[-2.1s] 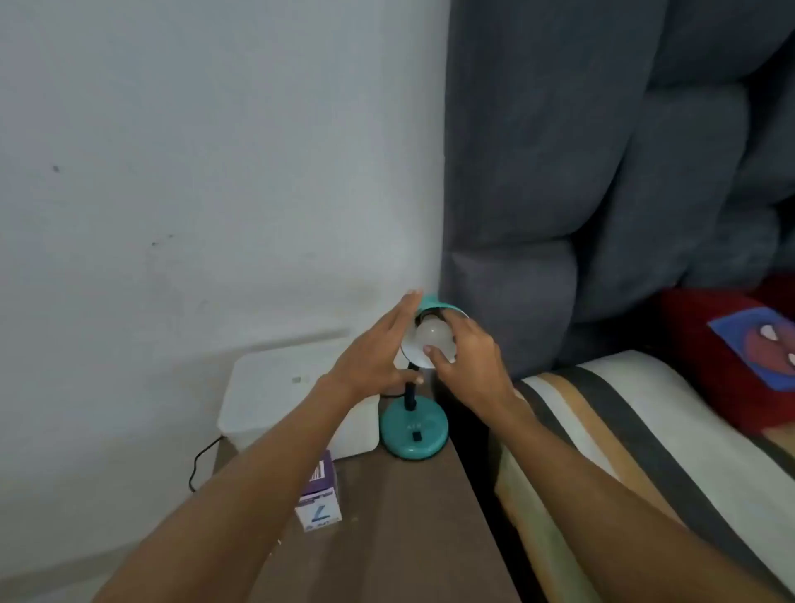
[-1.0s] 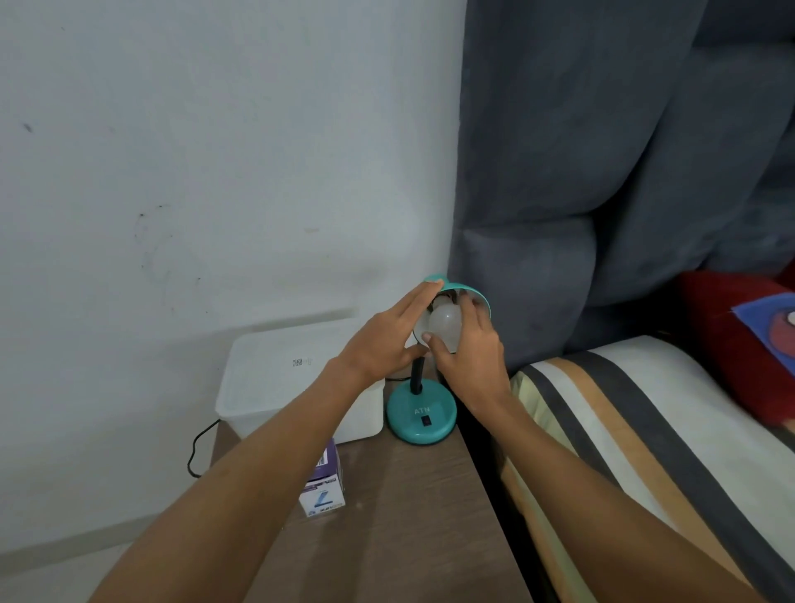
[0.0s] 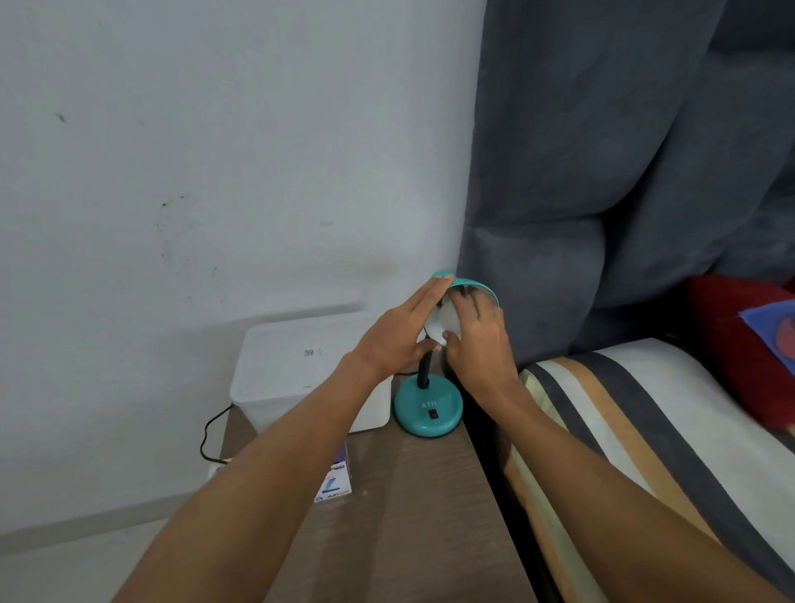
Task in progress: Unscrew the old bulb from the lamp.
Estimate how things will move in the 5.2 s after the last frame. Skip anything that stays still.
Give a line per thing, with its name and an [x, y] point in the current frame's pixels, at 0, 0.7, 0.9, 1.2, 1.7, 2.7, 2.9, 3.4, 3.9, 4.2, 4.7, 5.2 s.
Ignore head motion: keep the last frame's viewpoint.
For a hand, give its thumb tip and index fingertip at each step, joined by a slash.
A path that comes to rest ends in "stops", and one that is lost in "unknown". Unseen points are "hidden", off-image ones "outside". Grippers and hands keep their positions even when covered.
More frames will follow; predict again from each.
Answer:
white light bulb: [450, 318] [452, 318] [454, 317] [457, 319] [452, 316] [453, 317] [453, 316] [451, 316] [456, 315] [454, 318] [466, 328] [412, 420]
left hand: [440, 345]/[448, 279] [441, 344]/[446, 279] [439, 344]/[449, 280] [438, 345]/[449, 280] [438, 345]/[448, 280] [438, 344]/[447, 280] [438, 344]/[446, 281] [439, 345]/[447, 280] [436, 345]/[444, 280] [434, 344]/[446, 280] [439, 364]/[430, 285] [363, 450]/[315, 396]
right hand: [447, 337]/[456, 292] [449, 341]/[463, 294] [443, 330]/[469, 298] [443, 327]/[475, 298] [446, 335]/[465, 295] [442, 338]/[458, 293] [442, 334]/[464, 298] [453, 344]/[461, 298] [449, 333]/[449, 305] [441, 329]/[464, 303] [455, 343]/[475, 312] [409, 433]/[423, 396]

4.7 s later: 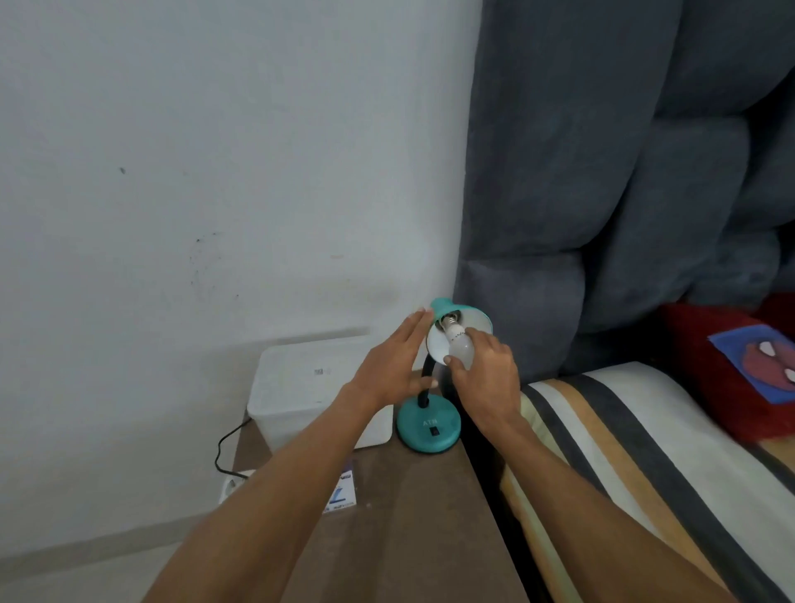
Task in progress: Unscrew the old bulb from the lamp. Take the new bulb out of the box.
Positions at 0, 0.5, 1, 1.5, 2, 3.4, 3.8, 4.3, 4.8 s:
white light bulb: [460, 344] [378, 468] [349, 490] hidden hidden [300, 495] stops
white light bulb: hidden hidden hidden hidden hidden [338, 462] [339, 464] [331, 453] [347, 426]
purple and white bulb carton: [342, 492] [342, 492] [342, 492] [325, 471] stops
left hand: [437, 379]/[429, 308] [369, 457]/[326, 408] [363, 475]/[318, 431] [362, 481]/[318, 435] [355, 486]/[314, 436] [353, 485]/[319, 429] stops
right hand: [451, 359]/[467, 332] [411, 440]/[423, 407] [389, 485]/[399, 456] [364, 445]/[373, 422] [338, 464]/[332, 449] [334, 457]/[337, 443] [335, 463]/[331, 455] [330, 446]/[334, 432] [348, 408]/[345, 416]

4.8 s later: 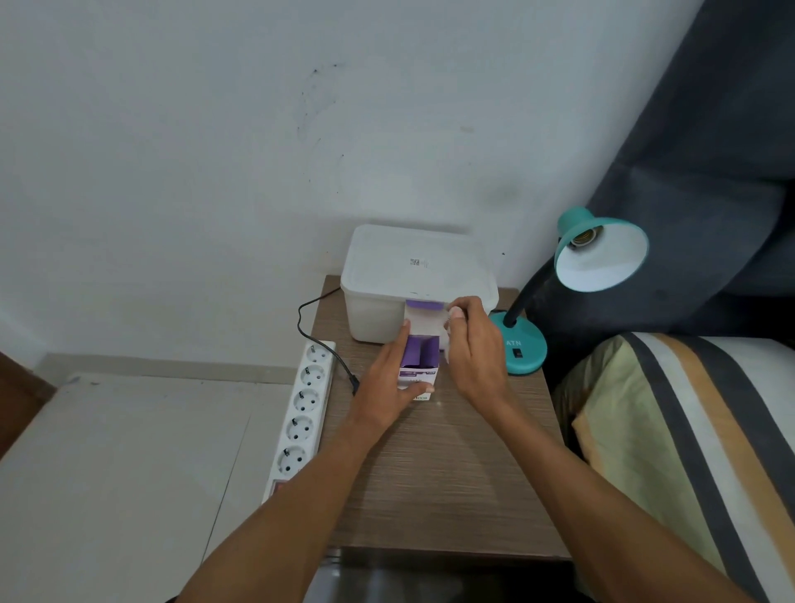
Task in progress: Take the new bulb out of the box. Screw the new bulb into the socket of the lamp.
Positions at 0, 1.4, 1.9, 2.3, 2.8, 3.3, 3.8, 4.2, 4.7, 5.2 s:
white light bulb: [451, 326] [455, 379] [454, 370] [448, 373] [453, 373] [451, 396] [454, 400] [474, 378] [545, 367] [630, 281]
purple and white bulb carton: [420, 363] [420, 363] [420, 362] [418, 363] [419, 364] [418, 364] [419, 363] [424, 345] [439, 364] [439, 364]
left hand: [431, 386]/[405, 321] [432, 384]/[401, 325] [429, 386]/[401, 323] [426, 387]/[398, 324] [430, 386]/[406, 321] [429, 391]/[403, 325] [430, 387]/[404, 326] [429, 366]/[408, 315] [443, 375]/[405, 311] [574, 310]/[586, 215]
right hand: [456, 307]/[449, 315] [429, 353]/[441, 345] [431, 341]/[443, 338] [421, 352]/[433, 346] [428, 364]/[437, 351] [426, 362]/[431, 360] [433, 362]/[433, 358] [469, 346]/[474, 332] [545, 346]/[560, 335] [608, 288]/[623, 259]

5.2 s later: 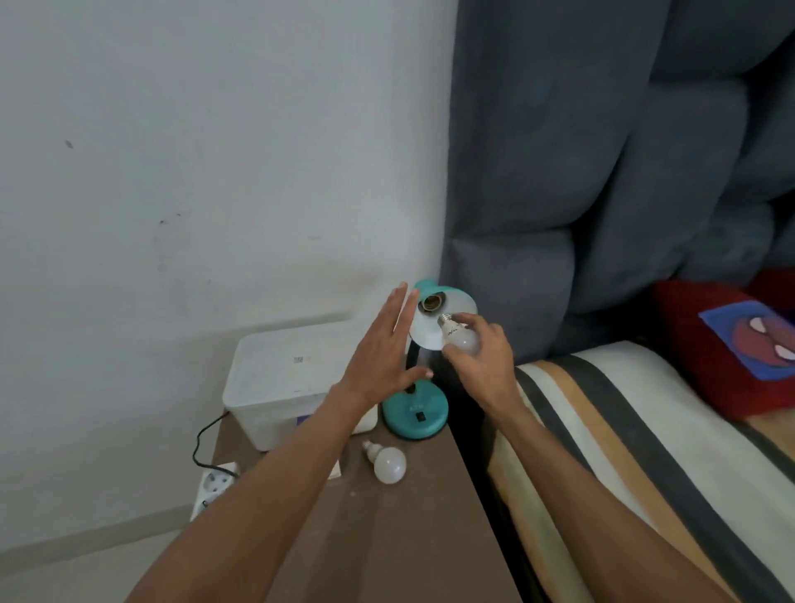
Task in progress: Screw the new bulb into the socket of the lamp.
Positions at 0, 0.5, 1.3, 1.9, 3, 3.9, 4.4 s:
white light bulb: [461, 337] [443, 324] [440, 320] stops
left hand: [432, 371]/[411, 292] [436, 347]/[426, 288] [431, 345]/[422, 286] [428, 347]/[421, 288] stops
right hand: [445, 348]/[453, 320] [430, 336]/[443, 308] [430, 333]/[453, 307] [441, 313]/[446, 300] [424, 327]/[453, 300] [431, 318]/[447, 300] [429, 321]/[445, 296]

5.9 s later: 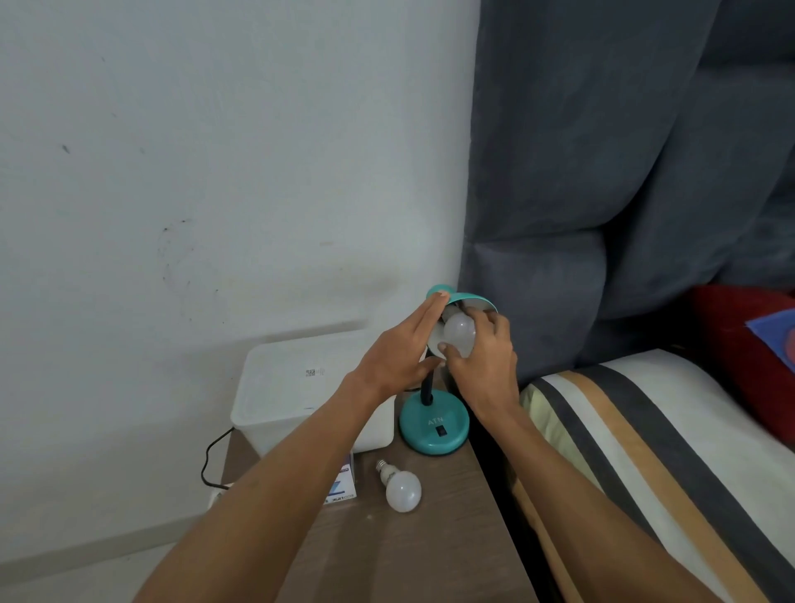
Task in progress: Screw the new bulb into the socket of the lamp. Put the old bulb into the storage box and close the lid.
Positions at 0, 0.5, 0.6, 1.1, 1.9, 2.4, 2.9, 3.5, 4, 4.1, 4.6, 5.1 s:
white storage box lid: [311, 374] [311, 374] [311, 374] [311, 374] [311, 374] [311, 374] [311, 374] [311, 374] [310, 376] [310, 375] [308, 359] [301, 431]
left hand: [445, 360]/[442, 297] [445, 360]/[443, 298] [444, 360]/[442, 296] [447, 360]/[443, 298] [445, 361]/[444, 298] [443, 362]/[445, 300] [443, 364]/[447, 296] [328, 368]/[290, 327] [296, 392]/[258, 363] [296, 390]/[260, 367] [292, 373]/[250, 347] [280, 457]/[219, 407]
right hand: [444, 341]/[467, 310] [443, 342]/[463, 310] [447, 341]/[468, 313] [452, 331]/[480, 313] [451, 326]/[480, 308] [442, 340]/[468, 308] [452, 325]/[474, 308] [342, 348]/[361, 315] [346, 380]/[379, 348] [346, 379]/[379, 346] [343, 363]/[379, 326] [344, 439]/[395, 380]

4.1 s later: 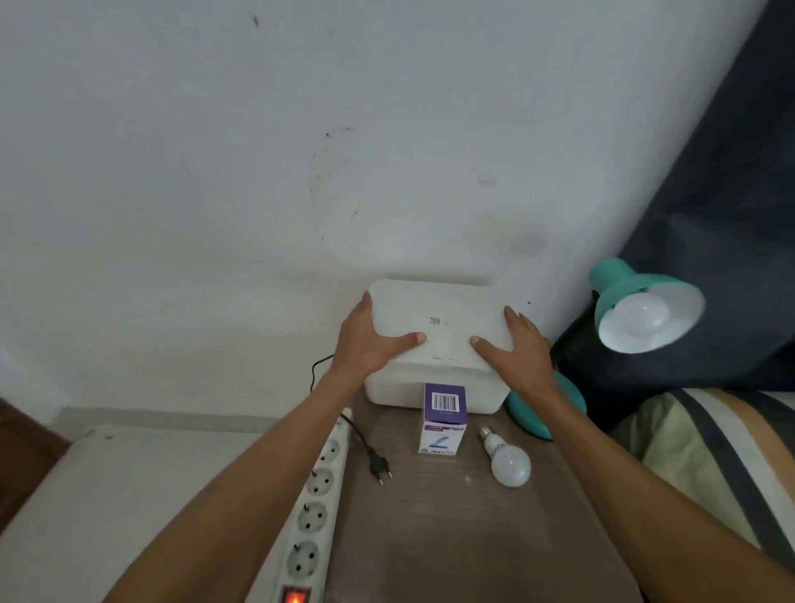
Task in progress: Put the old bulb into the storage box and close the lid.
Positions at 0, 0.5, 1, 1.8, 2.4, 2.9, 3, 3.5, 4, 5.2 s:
white light bulb: [507, 461] [507, 461] [507, 461] [507, 461] [507, 461] [499, 448] [499, 447] [498, 415] [457, 328] [456, 362]
white storage box lid: [437, 323] [443, 307] [449, 382] [448, 576] stops
left hand: [424, 335]/[385, 302] [428, 317]/[384, 280] [429, 405]/[366, 336] outside/[354, 524] [436, 500]/[375, 433] [444, 351]/[377, 284] [446, 359]/[381, 288] [442, 361]/[384, 301] [441, 360]/[385, 303] [425, 454]/[351, 385]
right hand: [474, 336]/[510, 310] [480, 319]/[521, 288] [493, 405]/[555, 354] [491, 595]/[549, 542] [505, 500]/[530, 467] [488, 453]/[501, 423] [490, 457]/[499, 428] [484, 423]/[497, 386] [442, 341]/[458, 307] [488, 393]/[500, 372]

